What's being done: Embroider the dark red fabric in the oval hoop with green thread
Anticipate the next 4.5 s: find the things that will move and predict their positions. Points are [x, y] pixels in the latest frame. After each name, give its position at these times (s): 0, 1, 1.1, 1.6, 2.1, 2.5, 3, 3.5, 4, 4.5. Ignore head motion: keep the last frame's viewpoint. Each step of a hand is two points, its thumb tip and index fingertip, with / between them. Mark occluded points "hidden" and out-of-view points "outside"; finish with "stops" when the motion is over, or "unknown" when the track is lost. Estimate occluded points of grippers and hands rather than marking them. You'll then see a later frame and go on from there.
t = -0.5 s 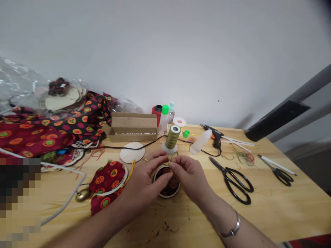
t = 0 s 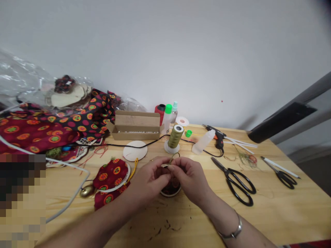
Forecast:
length of green thread: [172, 161] [172, 161] [172, 161] [172, 161] [172, 162] [172, 161] [172, 162] [170, 161] [166, 157] [169, 159]
left hand: [173, 175]/[178, 162] [170, 171]/[175, 174] [171, 170]/[174, 175] [173, 170]/[173, 176] [174, 168]/[173, 173] [173, 167]/[172, 173] [172, 166]/[172, 172] [170, 163]/[170, 170] [165, 158]/[165, 168] [170, 161]/[171, 166]
right hand: [169, 167]/[171, 173] [171, 166]/[173, 170] [171, 165]/[173, 169] [170, 165]/[174, 169] [172, 163]/[174, 170] [172, 163]/[174, 170] [174, 159]/[172, 169] [175, 164]/[172, 169] [163, 194]/[162, 204] [176, 159]/[176, 169]

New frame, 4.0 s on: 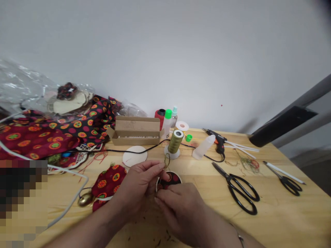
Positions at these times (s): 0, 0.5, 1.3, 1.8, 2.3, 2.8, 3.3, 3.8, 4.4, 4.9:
length of green thread: [166, 163] [169, 165] [169, 167] [169, 168] [169, 168] [169, 167] [168, 167] [168, 168] stops
large black scissors: [235, 185] [235, 185] [235, 185] [233, 183] [235, 189] [200, 186] [196, 184] stops
left hand: [165, 164]/[165, 175] [170, 168]/[171, 173] [168, 167]/[167, 171] [168, 167]/[164, 172] [166, 168]/[157, 176] [165, 169]/[154, 176] [164, 169]/[154, 178] [164, 170]/[154, 178] [165, 171]/[156, 178] [164, 172]/[153, 179]
right hand: [163, 203]/[162, 213] [176, 165]/[176, 176] [190, 182]/[191, 191] [242, 191]/[235, 181] [235, 195]/[235, 184] [196, 190]/[202, 176] stops

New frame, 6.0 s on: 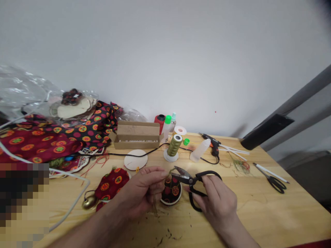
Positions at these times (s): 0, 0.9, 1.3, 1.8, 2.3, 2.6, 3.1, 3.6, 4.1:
large black scissors: [195, 183] [195, 186] [237, 184] stops
left hand: [167, 173]/[159, 179] [169, 175]/[163, 180] [169, 173]/[163, 178] [169, 174]/[166, 181] [171, 175]/[168, 180] [170, 175]/[167, 180] [169, 172]/[166, 176] [172, 172]/[172, 176] [171, 174]/[173, 179]
right hand: [192, 190]/[199, 177] [198, 190]/[199, 183] [236, 187]/[238, 192] [190, 168]/[181, 160] [178, 165]/[180, 173] [177, 164]/[174, 174] [190, 155]/[186, 159] [176, 164]/[166, 168] [169, 181]/[163, 171]

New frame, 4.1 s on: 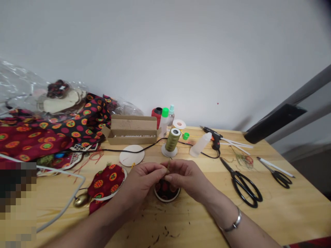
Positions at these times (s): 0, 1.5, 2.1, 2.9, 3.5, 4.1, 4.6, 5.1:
left hand: [168, 171]/[170, 176] [169, 169]/[170, 178] [169, 170]/[169, 177] [168, 172]/[171, 180] [164, 168]/[168, 168] [169, 187]/[175, 185] [163, 165]/[164, 154] [168, 176]/[171, 163]
right hand: [165, 179]/[159, 168] [166, 170]/[159, 172] [166, 172]/[165, 172] [170, 169]/[168, 173] [174, 164]/[173, 166] [173, 163]/[176, 167] [170, 168]/[173, 171] [167, 171]/[170, 175]

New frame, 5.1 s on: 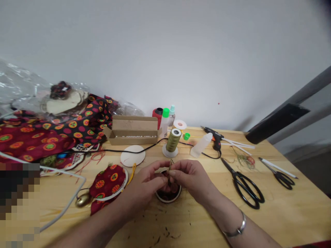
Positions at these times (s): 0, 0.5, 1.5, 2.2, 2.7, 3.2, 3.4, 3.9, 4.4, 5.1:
left hand: [169, 177]/[172, 164] [170, 176]/[172, 182] [169, 175]/[163, 183] [169, 173]/[164, 182] [169, 172]/[164, 182] [170, 174]/[166, 182] [170, 175]/[167, 181] [168, 172]/[165, 175] [168, 170]/[168, 172] [166, 168]/[166, 171]
right hand: [168, 171]/[171, 175] [169, 172]/[171, 175] [170, 172]/[172, 175] [170, 172]/[171, 174] [170, 173]/[172, 174] [170, 172]/[171, 175] [169, 173]/[171, 174] [171, 170]/[167, 169] [173, 166]/[172, 172] [167, 181]/[165, 189]

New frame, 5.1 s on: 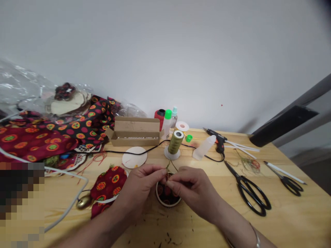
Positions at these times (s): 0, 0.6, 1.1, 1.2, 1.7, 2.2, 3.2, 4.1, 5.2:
length of green thread: [169, 166] [169, 165] [170, 167] [172, 170] [172, 172] stops
left hand: [169, 171]/[168, 173] [168, 170]/[164, 178] [171, 172]/[171, 172] [171, 175]/[173, 174] [175, 177]/[175, 180] [176, 178]/[175, 184] [173, 179]/[173, 185] stops
right hand: [170, 184]/[167, 193] [172, 194]/[169, 201] [175, 166]/[171, 170] [176, 164]/[169, 168] [172, 172]/[171, 179] [174, 170]/[175, 179] [172, 174]/[177, 181] stops

